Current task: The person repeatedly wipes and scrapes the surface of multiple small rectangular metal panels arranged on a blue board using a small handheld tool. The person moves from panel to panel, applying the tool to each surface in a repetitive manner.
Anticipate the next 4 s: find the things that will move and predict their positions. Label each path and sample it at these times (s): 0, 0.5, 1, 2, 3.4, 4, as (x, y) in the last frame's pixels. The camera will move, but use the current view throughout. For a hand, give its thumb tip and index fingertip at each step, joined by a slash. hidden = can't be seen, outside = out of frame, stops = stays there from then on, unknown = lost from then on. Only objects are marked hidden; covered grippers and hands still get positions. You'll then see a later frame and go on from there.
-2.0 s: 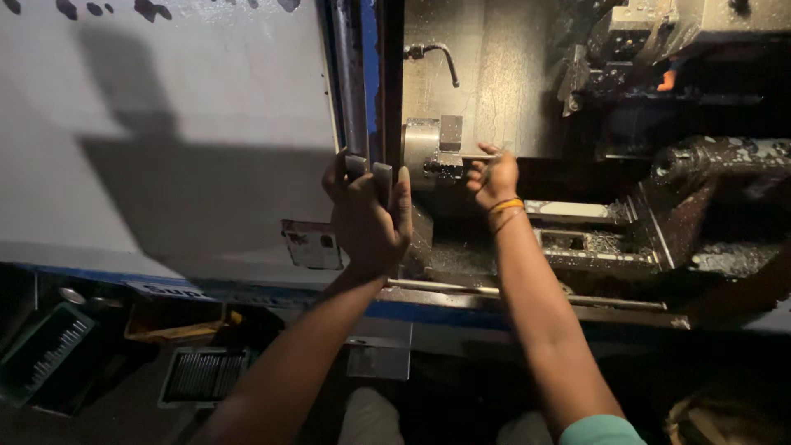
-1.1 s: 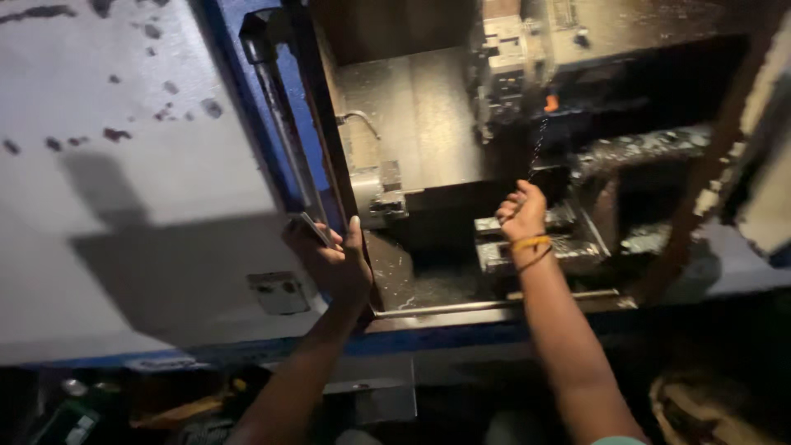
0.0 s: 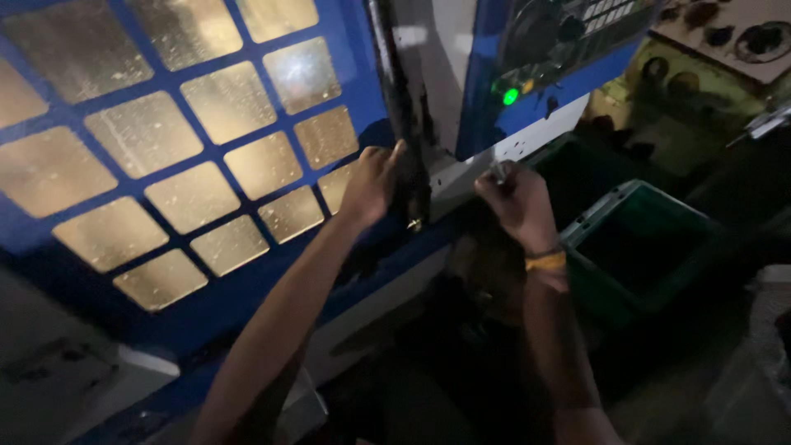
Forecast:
flat metal snap gauge: (304, 204) (340, 258) (355, 276) (349, 266) (326, 203) hidden
short metal rod: (501, 173) (376, 262) (379, 283) (370, 275) (519, 236) (617, 123)
left hand: (402, 142)/(397, 157) (327, 212)/(343, 224) (333, 227)/(356, 257) (330, 226)/(346, 251) (315, 179)/(313, 190) (302, 166)/(274, 181)
right hand: (478, 184)/(488, 176) (369, 270)/(373, 257) (368, 289)/(368, 277) (350, 286)/(366, 294) (495, 233)/(496, 230) (606, 134)/(617, 122)

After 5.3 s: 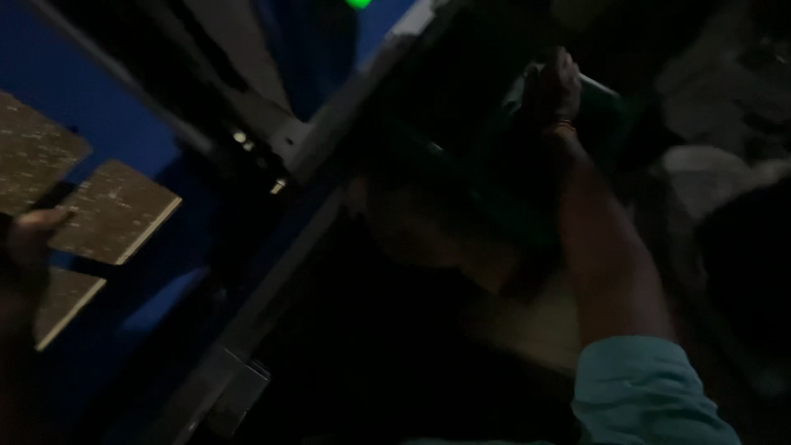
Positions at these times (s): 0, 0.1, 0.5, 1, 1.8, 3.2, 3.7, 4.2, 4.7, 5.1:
flat metal snap gauge: hidden hidden (378, 322) (326, 327) hidden hidden hidden hidden hidden hidden
short metal rod: hidden hidden hidden hidden (233, 177) outside outside outside outside outside
right hand: (528, 90)/(535, 89) (538, 125)/(545, 127) (497, 195)/(500, 201) (475, 177)/(472, 187) (300, 164)/(275, 178) outside unknown

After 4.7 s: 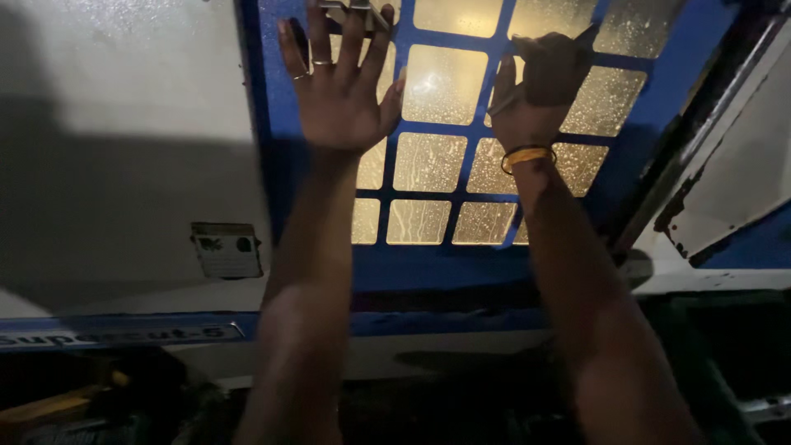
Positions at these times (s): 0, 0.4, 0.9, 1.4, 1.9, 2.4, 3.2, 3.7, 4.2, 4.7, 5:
flat metal snap gauge: (355, 11) (346, 15) outside (343, 7) hidden hidden hidden hidden hidden hidden hidden
short metal rod: (544, 69) (533, 75) (534, 68) (534, 70) (528, 76) (524, 74) (516, 91) stops
left hand: (394, 70)/(384, 5) (407, 71)/(380, 11) (417, 72)/outside (412, 74)/(376, 6) (406, 75)/(377, 3) (405, 68)/(383, 4) (378, 67)/(371, 20) (375, 68)/(370, 24) (374, 68)/(368, 27) (366, 70)/(365, 24) (369, 67)/(370, 20)
right hand: (499, 58)/(517, 37) (496, 57)/(506, 45) (498, 53)/(508, 39) (500, 59)/(510, 44) (496, 55)/(506, 45) (492, 52)/(505, 43) (506, 61)/(547, 39) (506, 67)/(540, 41) (505, 60)/(541, 38) (506, 66)/(559, 44) (510, 63)/(565, 42)

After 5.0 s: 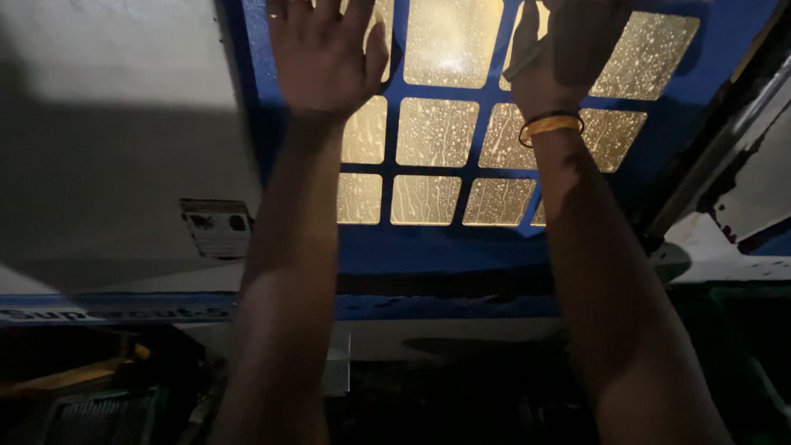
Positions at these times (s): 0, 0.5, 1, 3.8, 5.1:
left hand: (368, 22)/outside (369, 19)/outside (365, 16)/outside (380, 26)/outside (377, 38)/outside
right hand: (527, 20)/outside (545, 18)/outside (528, 12)/outside (542, 39)/(567, 24) (511, 50)/(509, 37)

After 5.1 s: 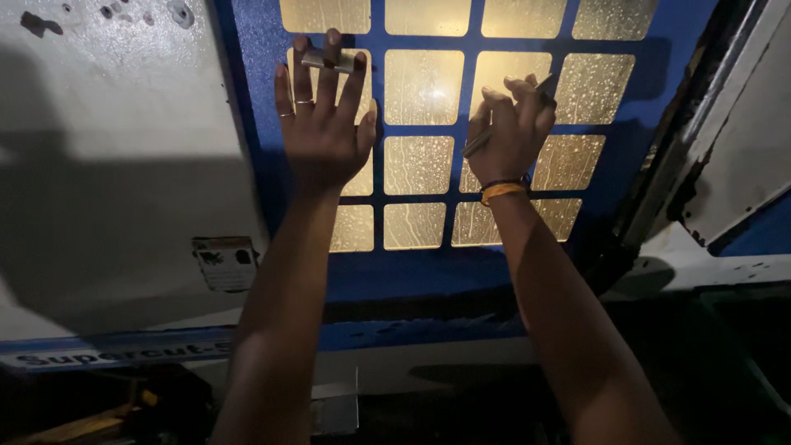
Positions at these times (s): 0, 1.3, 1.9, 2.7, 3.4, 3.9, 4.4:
flat metal snap gauge: (329, 61) (319, 89) (326, 91) stops
short metal rod: (510, 115) (498, 133) (502, 132) stops
left hand: (368, 102)/(359, 55) (370, 123)/(359, 82) (363, 122)/(360, 81) (362, 125)/(361, 86) (372, 121)/(363, 87) (368, 121)/(362, 88) (376, 120)/(365, 84)
right hand: (487, 105)/(485, 95) (464, 121)/(478, 132) (471, 119)/(482, 128) stops

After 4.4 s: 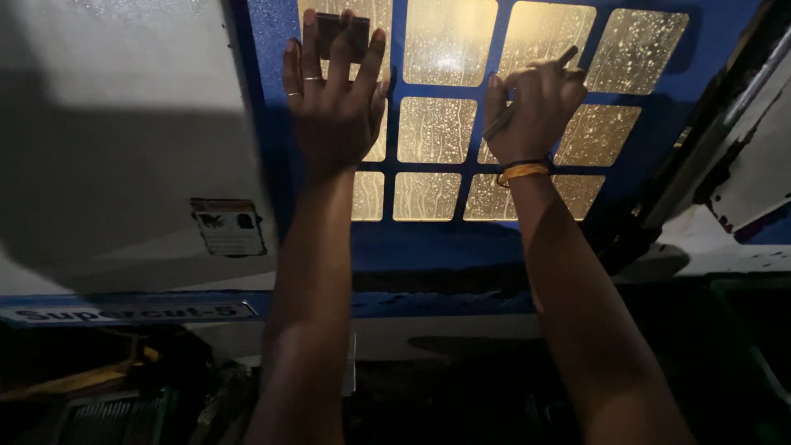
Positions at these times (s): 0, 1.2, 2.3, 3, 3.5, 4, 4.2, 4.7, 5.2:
left hand: (392, 73)/(382, 31) (399, 74)/(384, 29) (405, 78)/(382, 28) (403, 82)/(382, 31) (406, 83)/(383, 31) (408, 82)/(384, 30) (406, 84)/(382, 30) (407, 82)/(381, 30) (407, 88)/(381, 29)

